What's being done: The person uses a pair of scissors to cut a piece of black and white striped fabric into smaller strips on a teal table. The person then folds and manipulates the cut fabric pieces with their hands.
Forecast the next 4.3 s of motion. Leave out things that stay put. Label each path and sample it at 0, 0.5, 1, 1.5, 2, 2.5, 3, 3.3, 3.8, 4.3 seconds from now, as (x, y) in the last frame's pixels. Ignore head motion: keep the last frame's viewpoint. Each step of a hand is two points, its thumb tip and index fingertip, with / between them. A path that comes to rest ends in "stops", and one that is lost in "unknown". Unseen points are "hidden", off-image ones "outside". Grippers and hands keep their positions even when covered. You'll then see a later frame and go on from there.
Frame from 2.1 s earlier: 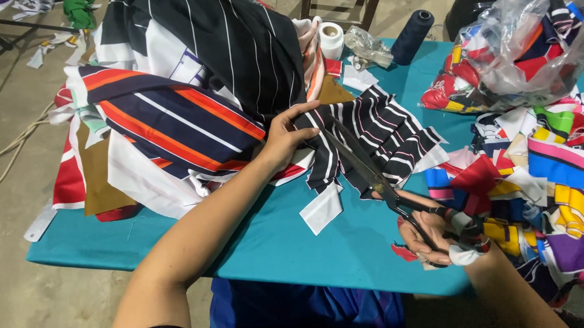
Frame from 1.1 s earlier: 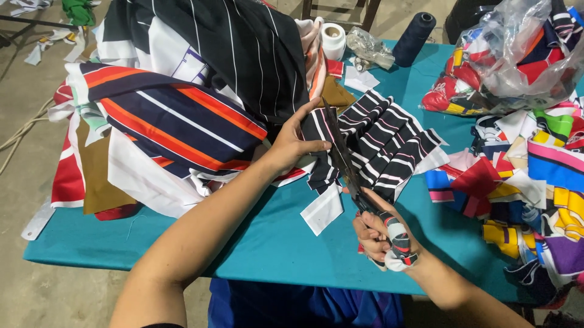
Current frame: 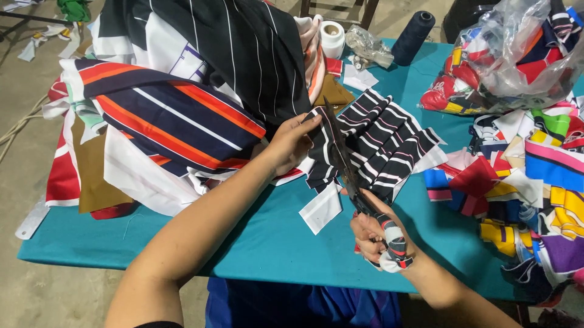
large black scissors with cloth-wrapped handles: (352, 185) (352, 183) (351, 182) (350, 182) (350, 181) (351, 179) (352, 180) (353, 180) (387, 162) (395, 148)
narrow black strip with white stripe: (321, 150) (322, 151) (323, 150) (323, 151) (323, 151) (324, 152) (325, 154) (327, 157) (329, 172) (337, 168)
left hand: (326, 113)/(329, 120) (322, 123)/(324, 123) (315, 119)/(321, 123) (315, 121)/(322, 122) (319, 127)/(325, 132) (326, 132)/(320, 135) (331, 133)/(325, 134) (327, 141)/(323, 140) (343, 166)/(352, 163) (347, 172)/(357, 167)
right hand: (359, 216)/(345, 190) (355, 217)/(341, 193) (355, 219)/(347, 190) (347, 220)/(338, 197) (348, 217)/(339, 196) (347, 215)/(338, 195) (347, 213)/(338, 194) (347, 215)/(340, 193) (404, 205)/(394, 154) (411, 185)/(418, 138)

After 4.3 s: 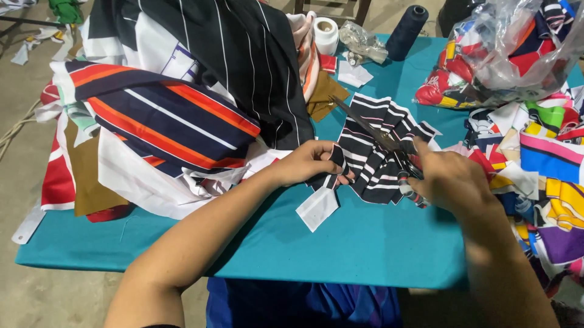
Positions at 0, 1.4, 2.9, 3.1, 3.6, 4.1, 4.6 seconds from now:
large black scissors with cloth-wrapped handles: (391, 146) (370, 136) (379, 145) (384, 148) (389, 151) stops
left hand: (342, 171)/(352, 167) (344, 158)/(344, 157) (315, 255)/(314, 251) (290, 285)/(283, 260) (284, 276)/(322, 252) (290, 266)/(325, 245) (289, 297)/(285, 324)
right hand: (408, 183)/(414, 136) (351, 156)/(356, 138) (371, 146)/(378, 133) (378, 161)/(386, 151) (357, 300)/(357, 241) (364, 283)/(356, 243) (375, 312)/(381, 301)

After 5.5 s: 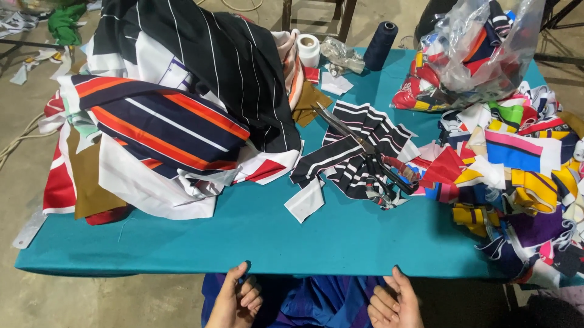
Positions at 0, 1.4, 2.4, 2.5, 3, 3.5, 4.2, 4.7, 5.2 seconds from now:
narrow black strip with white stripe: (324, 159) (324, 159) (314, 156) (313, 153) (308, 153) (301, 148) (314, 154) (316, 152) (334, 156)
left hand: (245, 261)/(236, 287) (263, 267)/(228, 294) (322, 156)/(317, 150) (322, 148)/(317, 144) (306, 128)/(315, 123) (310, 122)/(306, 122) (322, 134)/(317, 138) (285, 108)/(292, 107) (336, 172)/(341, 162)
right hand: (394, 268)/(396, 288) (383, 300)/(370, 274) (331, 140)/(332, 127) (336, 137)/(337, 123) (340, 135)/(341, 119) (341, 132)/(343, 118) (320, 159)/(316, 161) (329, 176)/(325, 180) (342, 166)/(332, 153)

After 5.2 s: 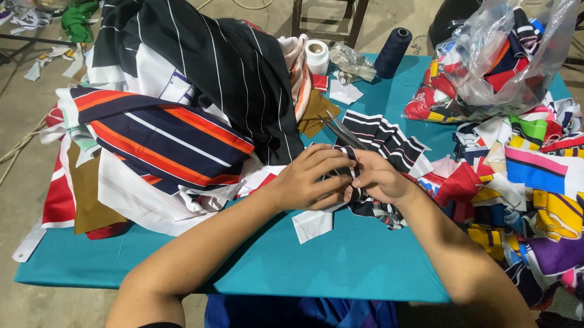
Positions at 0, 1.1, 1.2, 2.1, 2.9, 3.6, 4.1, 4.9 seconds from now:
narrow black strip with white stripe: (345, 173) (347, 172) (348, 175) (331, 173) (317, 156) (332, 177) (329, 172) (334, 168)
left hand: (346, 192)/(352, 181) (328, 163)/(333, 137) (342, 178)/(348, 151) (317, 151)/(333, 145) (277, 123)/(291, 109) (330, 164)/(330, 165) (318, 152)/(309, 157) (328, 157)/(336, 150)
right hand: (353, 183)/(342, 169) (348, 177)/(338, 175) (347, 179)/(336, 172) (334, 176)/(338, 183) (331, 186)/(331, 187) (342, 185)/(327, 180) (351, 171)/(340, 167) (336, 176)/(333, 154)

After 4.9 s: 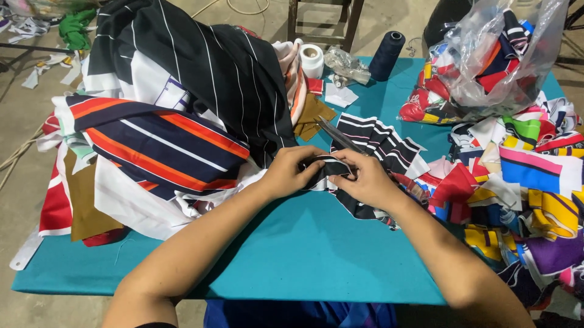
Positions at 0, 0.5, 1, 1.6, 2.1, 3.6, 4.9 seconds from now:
narrow black strip with white stripe: (328, 171) (324, 169) (329, 168) (327, 169) (325, 172) (345, 152) (348, 155)
left hand: (322, 160)/(330, 153) (314, 159)/(315, 160) (323, 170)/(331, 163) (326, 159)/(332, 154) (328, 163)/(326, 154) (303, 163)/(296, 170) (302, 182)/(306, 179)
right hand: (331, 179)/(327, 158) (334, 169)/(331, 150) (348, 152)/(343, 147) (339, 161)/(336, 155) (332, 171)/(333, 162) (398, 128)/(395, 123) (401, 125)/(401, 118)

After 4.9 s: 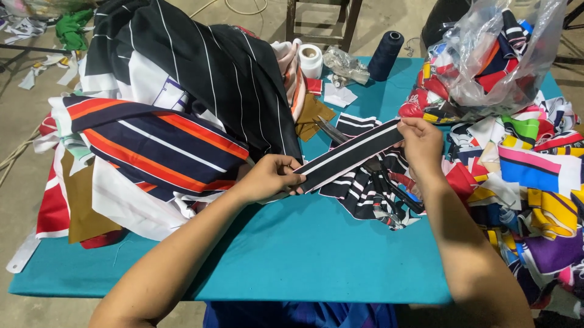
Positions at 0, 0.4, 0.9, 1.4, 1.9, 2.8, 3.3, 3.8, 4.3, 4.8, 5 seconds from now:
narrow black strip with white stripe: (349, 155) (348, 157) (336, 170) (305, 185) (317, 187) (315, 188) (314, 186) (317, 179) (322, 170) (319, 182) (320, 178)
left hand: (303, 182)/(306, 179) (299, 183)/(306, 179) (300, 182)/(305, 188) (308, 165)/(305, 178) (312, 182)/(304, 187) (306, 178)/(303, 187) (308, 174)/(305, 186) (306, 182)/(303, 187) (308, 176)/(304, 175) (310, 186)/(308, 188) (305, 172)/(307, 173)
right hand: (401, 124)/(402, 118) (401, 128)/(401, 121) (371, 139)/(364, 133) (319, 190)/(312, 174) (407, 241)/(401, 226) (331, 189)/(326, 174) (320, 181)/(320, 177) (335, 178)/(332, 167) (331, 174)/(321, 149) (325, 183)/(317, 174) (327, 181)/(331, 179)

